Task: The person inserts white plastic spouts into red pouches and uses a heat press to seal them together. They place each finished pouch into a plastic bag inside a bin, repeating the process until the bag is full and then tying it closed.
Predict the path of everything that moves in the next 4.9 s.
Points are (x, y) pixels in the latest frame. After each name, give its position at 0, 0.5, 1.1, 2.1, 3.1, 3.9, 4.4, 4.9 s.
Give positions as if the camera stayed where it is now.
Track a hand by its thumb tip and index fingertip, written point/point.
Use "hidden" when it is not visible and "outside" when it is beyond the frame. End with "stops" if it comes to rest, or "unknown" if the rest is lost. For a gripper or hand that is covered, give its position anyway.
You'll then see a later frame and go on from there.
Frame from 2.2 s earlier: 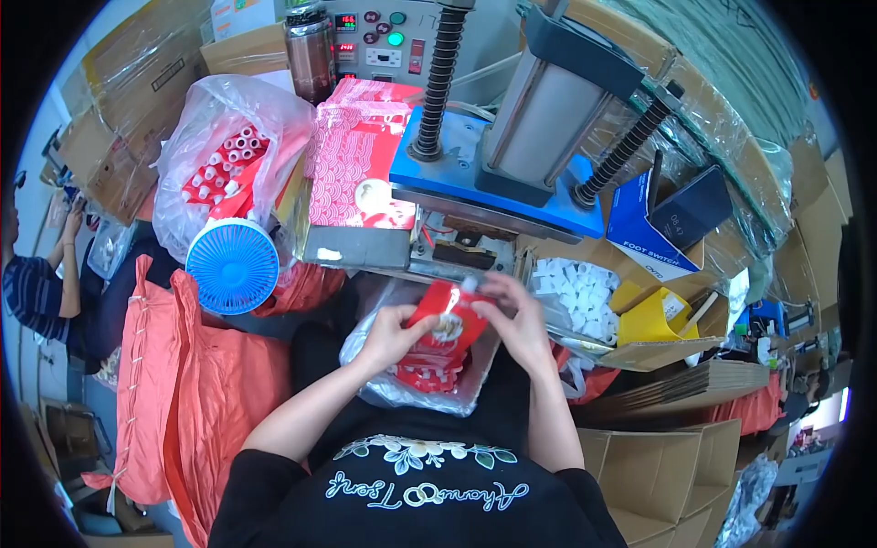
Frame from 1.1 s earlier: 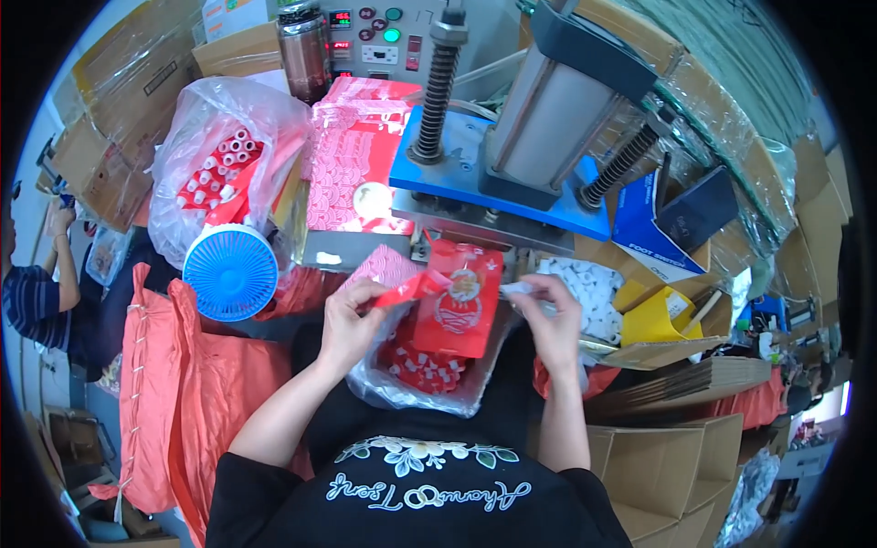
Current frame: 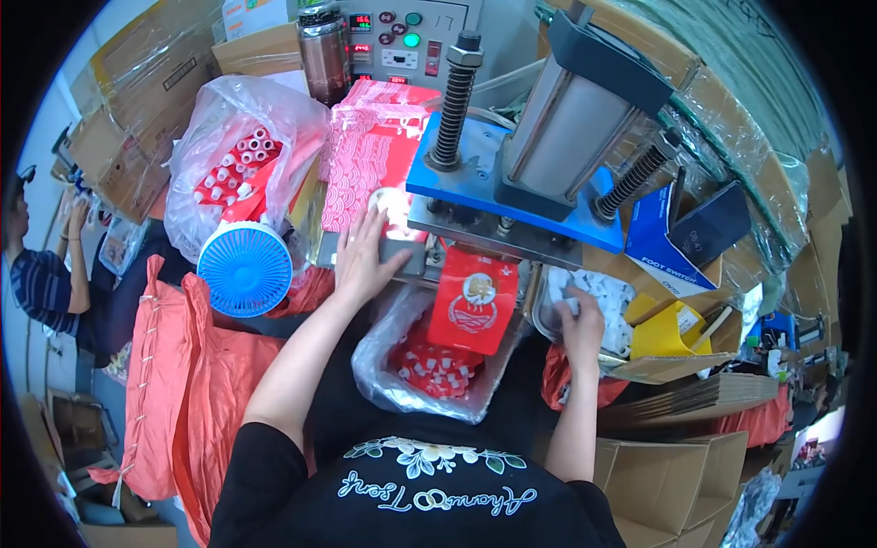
red printed pouch: (373, 185) (412, 295) (472, 310) (470, 289) hidden hidden hidden hidden
red printed pouch: hidden (374, 184) (374, 184) (425, 309) (473, 304) hidden hidden hidden
red printed pouch: hidden hidden hidden (373, 182) (372, 184) (449, 344) (475, 307) (475, 308)
red printed pouch: hidden hidden hidden hidden hidden (374, 185) (374, 185) (372, 235)
white plastic spout: (570, 306) (506, 307) (485, 250) (477, 270) hidden hidden hidden hidden
white plastic spout: hidden hidden hidden hidden (543, 301) (476, 329) hidden hidden
left hand: (404, 252)/(383, 208) (412, 318)/(416, 311) (466, 284)/(466, 292) (429, 328)/(426, 322) (405, 239)/(386, 196) (445, 351)/(443, 349) (474, 276)/(475, 284) (372, 277)/(374, 261)
right hand: (564, 305)/(573, 292) (504, 314)/(503, 297) (555, 290)/(559, 279) (486, 319)/(490, 305) (545, 310)/(548, 292) (471, 341)/(470, 320) (559, 321)/(564, 314) (553, 316)/(557, 306)

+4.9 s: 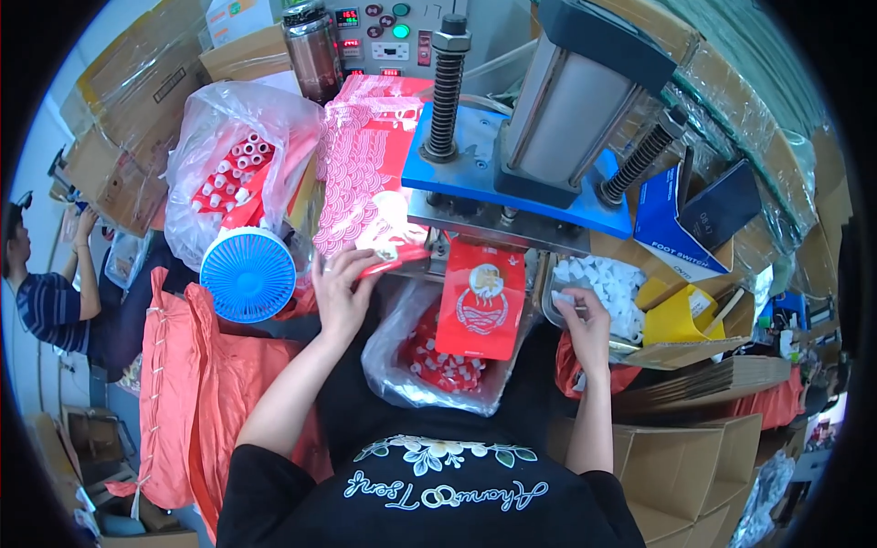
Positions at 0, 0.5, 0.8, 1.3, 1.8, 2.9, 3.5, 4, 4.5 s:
red printed pouch: (373, 230) (426, 304) (464, 328) (477, 296) (486, 293) hidden hidden hidden hidden
red printed pouch: (370, 164) (370, 164) (370, 164) (370, 164) (370, 247) (474, 305) (479, 291) (479, 291) hidden
red printed pouch: hidden hidden hidden hidden (372, 174) (372, 174) (373, 191) (435, 297) (450, 327)
white plastic spout: (563, 299) (497, 305) (493, 304) hidden hidden hidden hidden hidden hidden
white plastic spout: hidden hidden hidden (558, 273) (565, 284) (491, 247) (484, 256) (478, 264) hidden
white plastic spout: hidden hidden hidden hidden hidden hidden (563, 285) (550, 286) (493, 324)
left hand: (376, 273)/(377, 257) (431, 324)/(431, 316) (457, 330)/(454, 328) (473, 268)/(475, 274) (380, 275)/(385, 265) (478, 288)/(476, 291) (403, 248)/(382, 211) (428, 301)/(432, 290) (454, 337)/(456, 334)
right hand: (562, 303)/(566, 293) (503, 313)/(507, 296) (487, 317)/(486, 298) (554, 275)/(560, 265) (562, 290)/(564, 272) (546, 273)/(560, 252) (557, 294)/(569, 282) (550, 294)/(556, 276) (495, 331)/(493, 306)

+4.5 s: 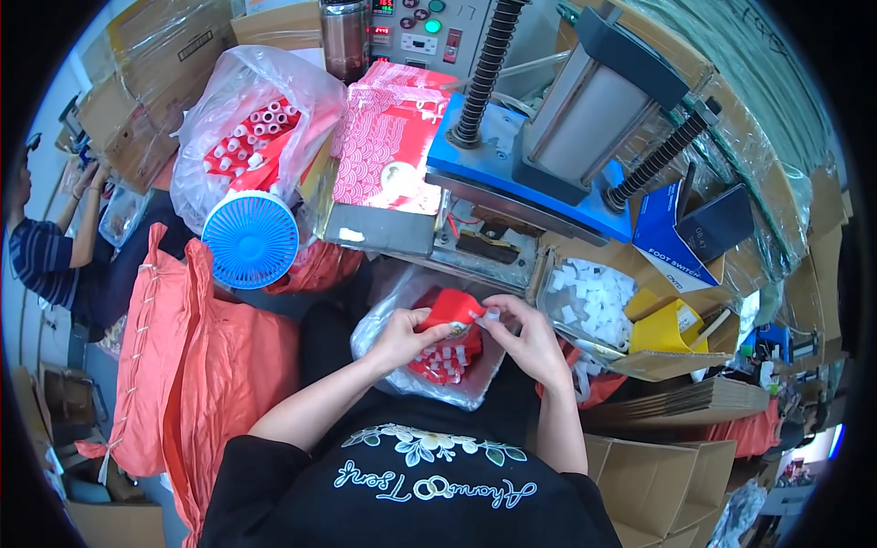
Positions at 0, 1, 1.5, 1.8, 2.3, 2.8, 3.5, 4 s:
red printed pouch: (447, 314) (483, 289) (481, 288) (481, 288) hidden hidden hidden hidden
red printed pouch: (385, 159) (385, 159) (389, 198) (414, 256) (469, 304) (476, 280) (476, 280) hidden
red printed pouch: hidden hidden hidden (386, 158) (386, 158) (386, 158) (431, 281) (471, 308)
white plastic spout: hidden hidden (563, 307) (552, 292) (489, 274) (489, 257) (489, 234) hidden
white plastic spout: hidden hidden hidden hidden hidden (554, 285) (522, 289) (511, 289)
left hand: (448, 325)/(449, 324) (482, 266)/(482, 277) (408, 264)/(398, 217) (407, 272)/(405, 267) (457, 312)/(452, 311) (464, 259)/(460, 257) (426, 302)/(425, 300) (452, 313)/(447, 309)
right hand: (490, 322)/(490, 298) (566, 315)/(574, 301) (557, 307)/(565, 306) (552, 299)/(556, 283) (499, 294)/(509, 268) (557, 291)/(557, 275) (523, 293)/(523, 278) (513, 293)/(512, 283)

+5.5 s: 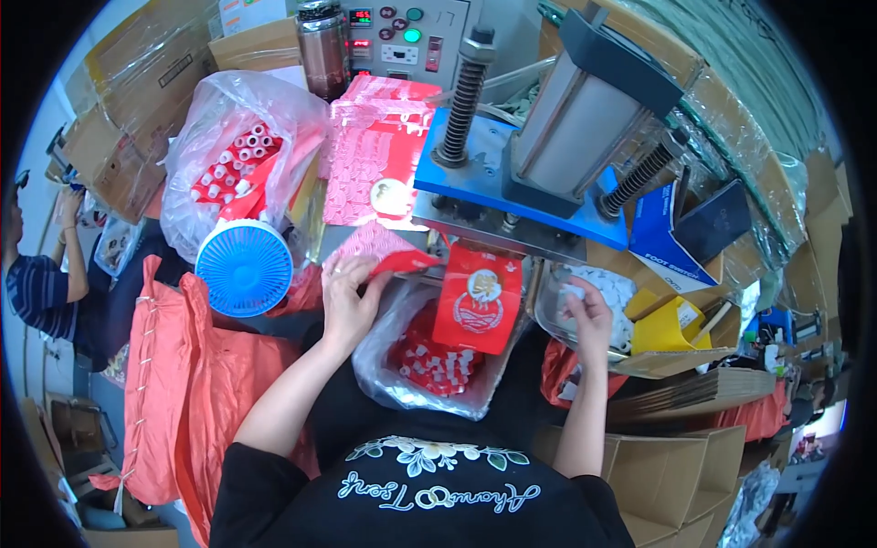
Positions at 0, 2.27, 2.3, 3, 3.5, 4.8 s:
red printed pouch: (380, 252) (469, 306) (472, 302) (475, 301) hidden hidden
red printed pouch: (374, 173) (374, 173) (374, 173) (375, 241) (462, 318) (472, 299)
white plastic spout: (571, 290) (481, 243) (485, 241) hidden hidden hidden
left hand: (383, 274)/(383, 264) (466, 285)/(465, 291) (468, 278)/(469, 284) (383, 287)/(380, 256) (444, 327)/(442, 325) (395, 222)/(383, 193)
right hand: (567, 297)/(568, 280) (567, 301)/(578, 284) (582, 302)/(593, 288) (561, 321)/(565, 310) (546, 307)/(553, 302) (538, 305)/(546, 293)

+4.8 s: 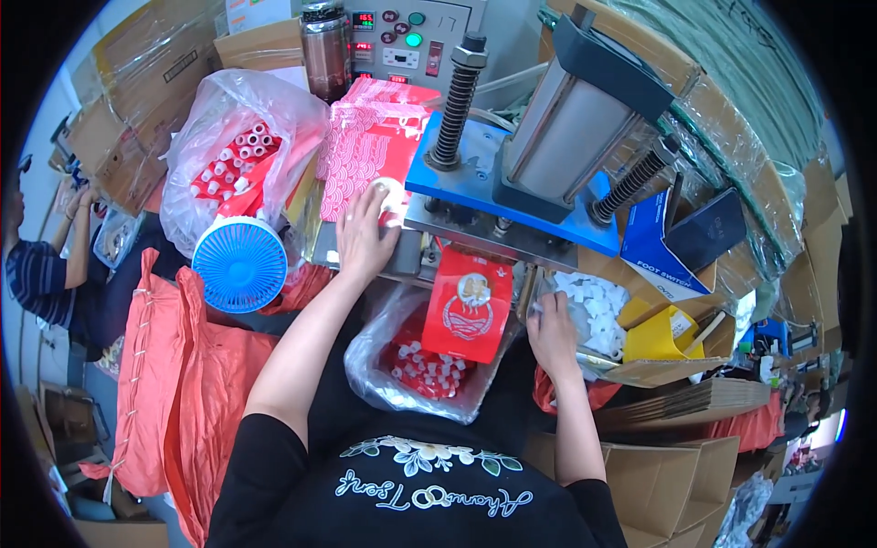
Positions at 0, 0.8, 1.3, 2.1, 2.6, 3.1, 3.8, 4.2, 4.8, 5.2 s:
red printed pouch: (371, 179) (431, 285) (453, 339) (461, 319) (466, 306) (466, 306) hidden hidden hidden hidden
red printed pouch: hidden (376, 182) (376, 182) (376, 182) (369, 179) (399, 288) (474, 308) (474, 303) hidden hidden
red printed pouch: hidden hidden hidden hidden hidden (372, 179) (372, 179) (373, 196) (446, 331) (468, 312)
white plastic spout: hidden (588, 298) (578, 316) (480, 260) hidden hidden hidden hidden hidden hidden
white plastic spout: hidden hidden hidden hidden (568, 287) (509, 299) (487, 248) hidden hidden hidden
white plastic spout: hidden hidden hidden hidden hidden hidden hidden (544, 303) (474, 326) (485, 253)
left hand: (395, 224)/(385, 196) (419, 296)/(424, 282) (441, 328)/(444, 326) (462, 307)/(456, 309) (416, 232)/(396, 200) (400, 307)/(404, 300) (464, 282)/(466, 290) (398, 253)/(386, 211) (438, 348)/(436, 341) (466, 294)/(462, 297)
right hand: (534, 313)/(542, 301) (587, 298)/(580, 285) (600, 301)/(588, 283) (541, 283)/(541, 273) (581, 288)/(570, 277) (507, 304)/(506, 293) (579, 281)/(567, 273) (557, 296)/(549, 281) (473, 330)/(471, 317) (537, 289)/(546, 273)

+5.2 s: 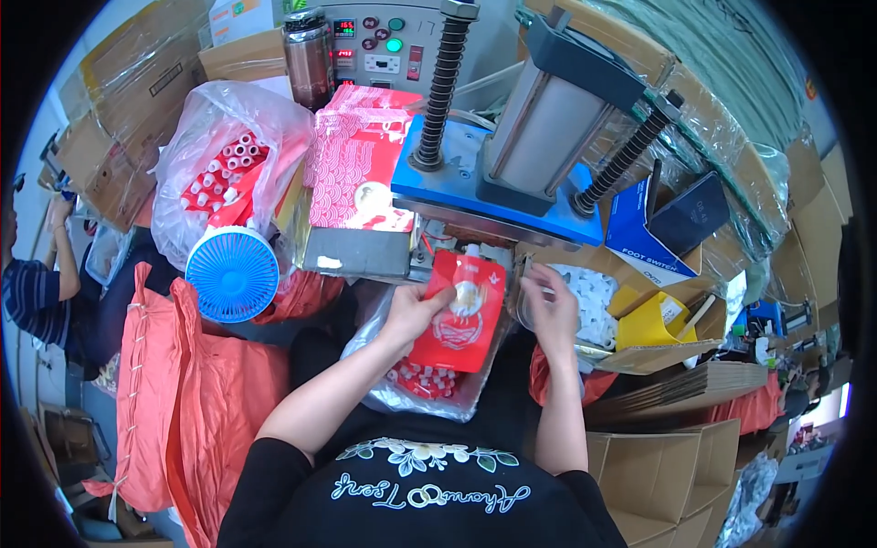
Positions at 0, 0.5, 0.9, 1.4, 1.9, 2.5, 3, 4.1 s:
red printed pouch: (360, 179) (360, 179) (361, 231) (437, 329) (460, 308) (462, 303) hidden hidden
red printed pouch: hidden hidden (356, 179) (356, 179) (356, 179) (368, 229) (436, 333) (464, 301)
red printed pouch: hidden hidden hidden hidden hidden (360, 170) (360, 170) (368, 237)
white plastic spout: hidden hidden (549, 331) (482, 326) (473, 245) hidden hidden hidden
white plastic spout: hidden hidden hidden hidden hidden (553, 284) (470, 329) hidden
left hand: (456, 292)/(453, 295) (393, 221)/(379, 191) (359, 274)/(362, 257) (418, 336)/(419, 328) (450, 285)/(449, 292) (382, 285)/(372, 247) (419, 341)/(418, 336) (377, 283)/(370, 253)
right hand: (526, 283)/(535, 267) (536, 298)/(541, 292) (548, 342)/(548, 321) (489, 324)/(488, 313) (560, 290)/(568, 277) (556, 297)/(562, 278) (471, 332)/(472, 319) (545, 307)/(548, 295)

